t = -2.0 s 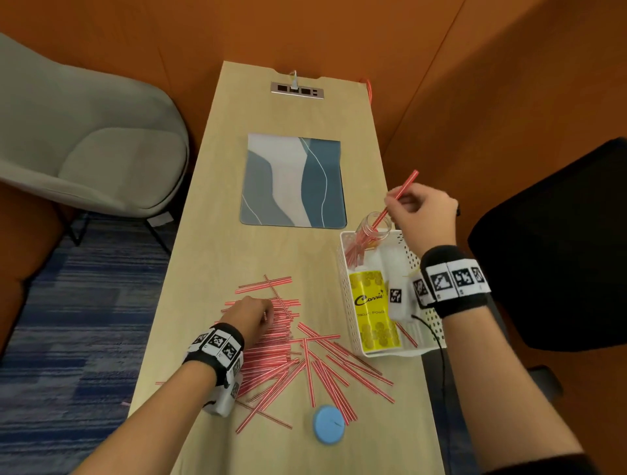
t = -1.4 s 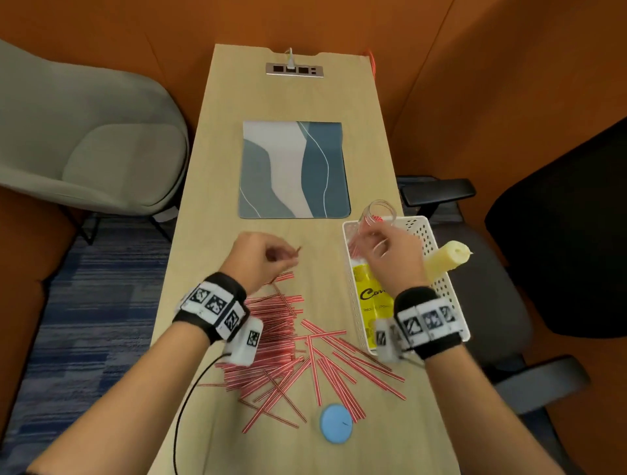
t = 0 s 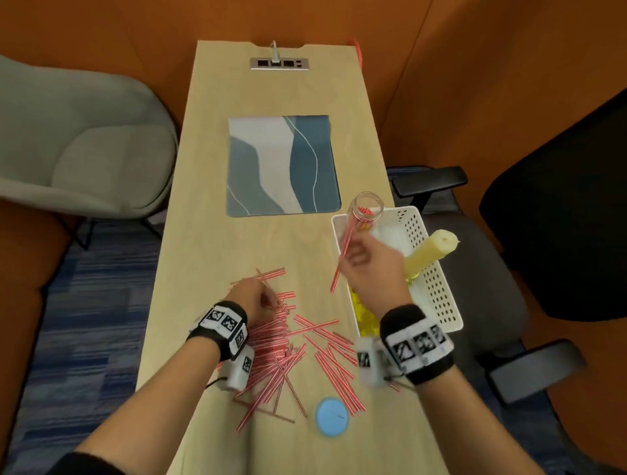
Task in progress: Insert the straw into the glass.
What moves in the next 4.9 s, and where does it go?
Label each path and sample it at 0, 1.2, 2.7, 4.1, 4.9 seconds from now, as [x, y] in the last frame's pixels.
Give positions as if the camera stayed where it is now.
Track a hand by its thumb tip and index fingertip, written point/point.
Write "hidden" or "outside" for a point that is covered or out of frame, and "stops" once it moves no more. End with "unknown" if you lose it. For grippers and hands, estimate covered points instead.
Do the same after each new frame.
red striped straw: [313, 327] [302, 333] [361, 205] hidden hidden
red striped straw: hidden hidden hidden [301, 335] [386, 176]
left hand: [275, 317]/[276, 310] [279, 307]/[271, 301] [268, 318]/[266, 305] [366, 167]/[364, 164] [267, 296]/[267, 293]
right hand: [340, 259]/[340, 246] [314, 330]/[312, 327] [374, 195]/[383, 172] [305, 337]/[303, 336] [393, 173]/[394, 166]

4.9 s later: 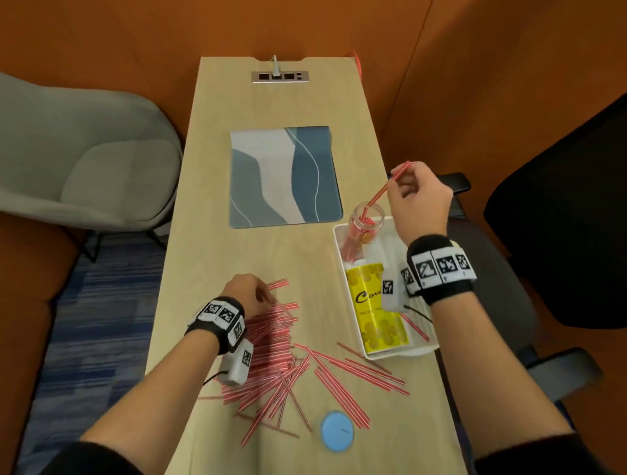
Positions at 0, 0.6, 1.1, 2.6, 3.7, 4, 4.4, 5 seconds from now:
red striped straw: hidden [310, 351] [312, 345] [362, 217] hidden hidden hidden hidden
red striped straw: hidden hidden hidden hidden hidden [311, 350] [323, 338] [384, 194]
left hand: [270, 308]/[270, 304] [257, 328]/[260, 327] [276, 311]/[271, 309] [270, 319]/[271, 311] [277, 300]/[271, 296] [321, 202]/[318, 189] [381, 189]/[381, 180] [274, 296]/[277, 291]
right hand: [393, 183]/[393, 175] [313, 365]/[315, 352] [317, 351]/[313, 353] [387, 196]/[392, 176] [309, 351]/[308, 353] [317, 349]/[302, 341] [328, 340]/[315, 332] [394, 188]/[393, 175]

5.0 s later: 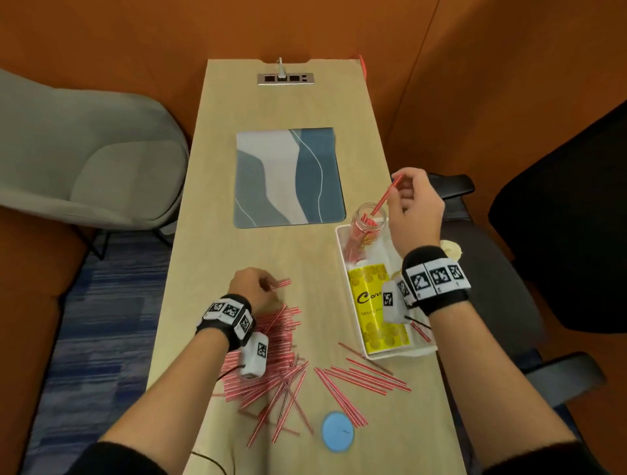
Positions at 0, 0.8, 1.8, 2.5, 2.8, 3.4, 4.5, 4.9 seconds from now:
red striped straw: hidden hidden [310, 356] [404, 192] [364, 216] hidden hidden hidden
red striped straw: hidden hidden hidden hidden hidden [265, 307] [383, 205] [383, 205]
red striped straw: hidden hidden hidden hidden hidden hidden [370, 264] [383, 199]
left hand: [277, 295]/[279, 290] [265, 325]/[269, 318] [376, 180]/[372, 174] [292, 281]/[299, 275] [270, 327]/[271, 313] [268, 310]/[268, 306] [360, 204]/[365, 191] [285, 295]/[288, 290]
right hand: [396, 190]/[394, 177] [287, 374]/[292, 361] [319, 354]/[314, 354] [421, 176]/[416, 170] [379, 203]/[385, 182] [296, 367]/[300, 355] [383, 250]/[390, 248] [399, 172]/[401, 172]

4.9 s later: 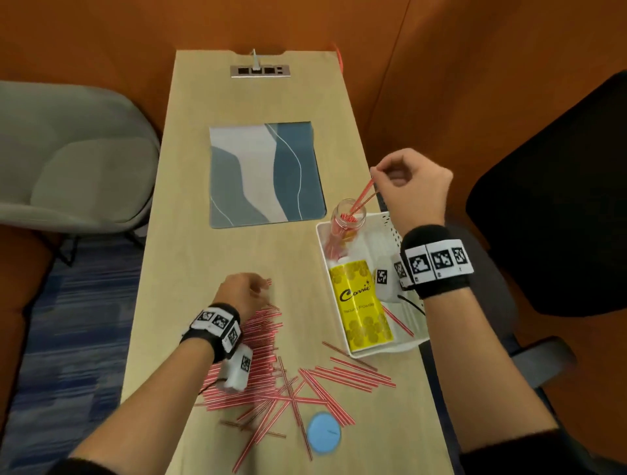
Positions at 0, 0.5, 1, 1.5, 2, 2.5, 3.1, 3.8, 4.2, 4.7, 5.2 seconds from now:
red striped straw: [362, 197] [366, 211] hidden hidden hidden hidden hidden hidden hidden hidden hidden
red striped straw: hidden hidden hidden [237, 314] [267, 260] [331, 178] hidden hidden hidden hidden hidden
thin red straw: hidden hidden hidden hidden [289, 254] [291, 285] stops
red striped straw: hidden hidden hidden hidden hidden [293, 346] [384, 175] hidden hidden hidden hidden
red striped straw: hidden hidden hidden hidden hidden hidden hidden hidden hidden [289, 198] [358, 207]
red striped straw: hidden hidden hidden hidden hidden hidden hidden hidden [304, 375] [317, 358] [361, 283]
left hand: [265, 298]/[269, 292] [261, 329]/[259, 315] [251, 321]/[252, 320] [256, 306]/[249, 304] [278, 241]/[279, 225] [329, 165]/[328, 158] [293, 223]/[296, 215] [236, 338]/[237, 335] [227, 326]/[238, 314] [288, 203]/[288, 197] [340, 205]/[348, 194]
right hand: [376, 169]/[378, 168] [364, 200]/[364, 197] [354, 201]/[352, 188] [283, 380]/[296, 373] [282, 374]/[286, 376] [294, 345]/[284, 341] [387, 177]/[389, 168] [295, 373]/[297, 359] [311, 367]/[300, 360] [312, 323]/[306, 320] [369, 258]/[369, 250]

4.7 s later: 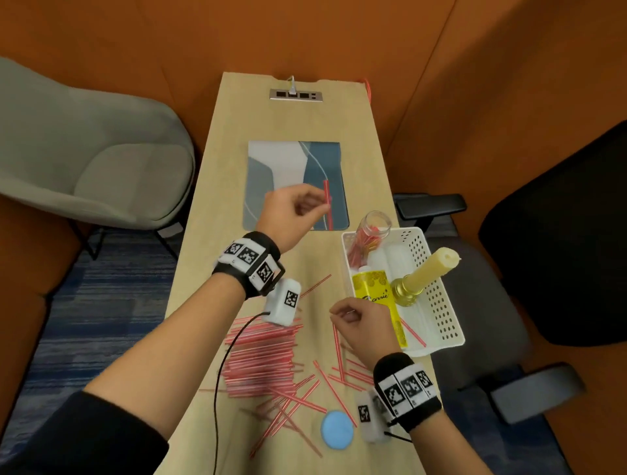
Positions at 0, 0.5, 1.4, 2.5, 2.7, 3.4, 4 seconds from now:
thin red straw: [315, 286] [312, 288] [305, 292] [344, 231] [398, 192] [380, 224] hidden
red striped straw: [327, 204] [383, 219] hidden hidden hidden hidden hidden
red striped straw: [338, 353] [386, 283] hidden hidden hidden hidden hidden
red striped straw: hidden hidden hidden [283, 225] [317, 195] hidden hidden
left hand: [326, 208]/[326, 203] [368, 215]/[375, 207] [263, 329]/[263, 322] [282, 224]/[282, 222] [315, 197]/[313, 194] [372, 217]/[375, 206] [262, 348]/[261, 336]
right hand: [335, 320]/[330, 317] [394, 261]/[395, 254] [311, 302]/[297, 288] [352, 221]/[350, 218] [411, 183]/[407, 179] [352, 310]/[344, 308] [327, 374]/[321, 365]

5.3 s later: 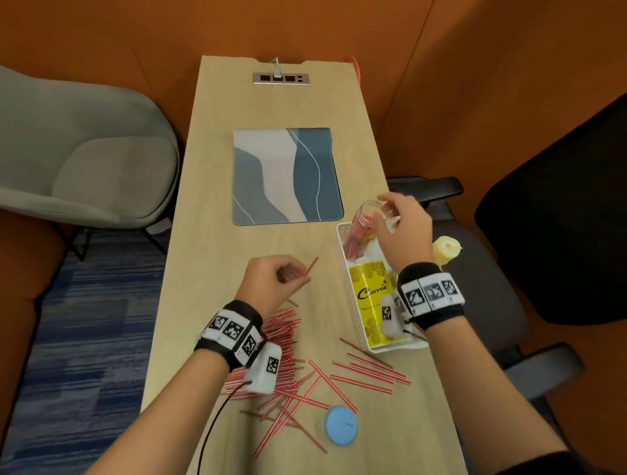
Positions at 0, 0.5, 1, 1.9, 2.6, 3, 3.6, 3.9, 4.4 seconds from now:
red striped straw: [310, 267] [383, 177] hidden hidden hidden hidden hidden hidden hidden
red striped straw: hidden [318, 368] [302, 381] [304, 356] [372, 210] [372, 210] hidden hidden hidden
red striped straw: hidden hidden hidden hidden [307, 257] [367, 177] [368, 207] stops
left hand: [309, 282]/[307, 279] [387, 187]/[382, 176] [330, 237]/[332, 227] [264, 324]/[265, 325] [304, 268]/[304, 266] [371, 178]/[368, 173] [338, 217]/[350, 206] [278, 309]/[280, 305] [271, 331]/[268, 327]
right hand: [377, 213]/[378, 199] [314, 384]/[311, 363] [315, 370]/[311, 372] [323, 340]/[316, 338] [383, 207]/[388, 172] [340, 324]/[332, 325] [318, 383]/[312, 371] [314, 372]/[314, 375] [308, 387]/[308, 372]

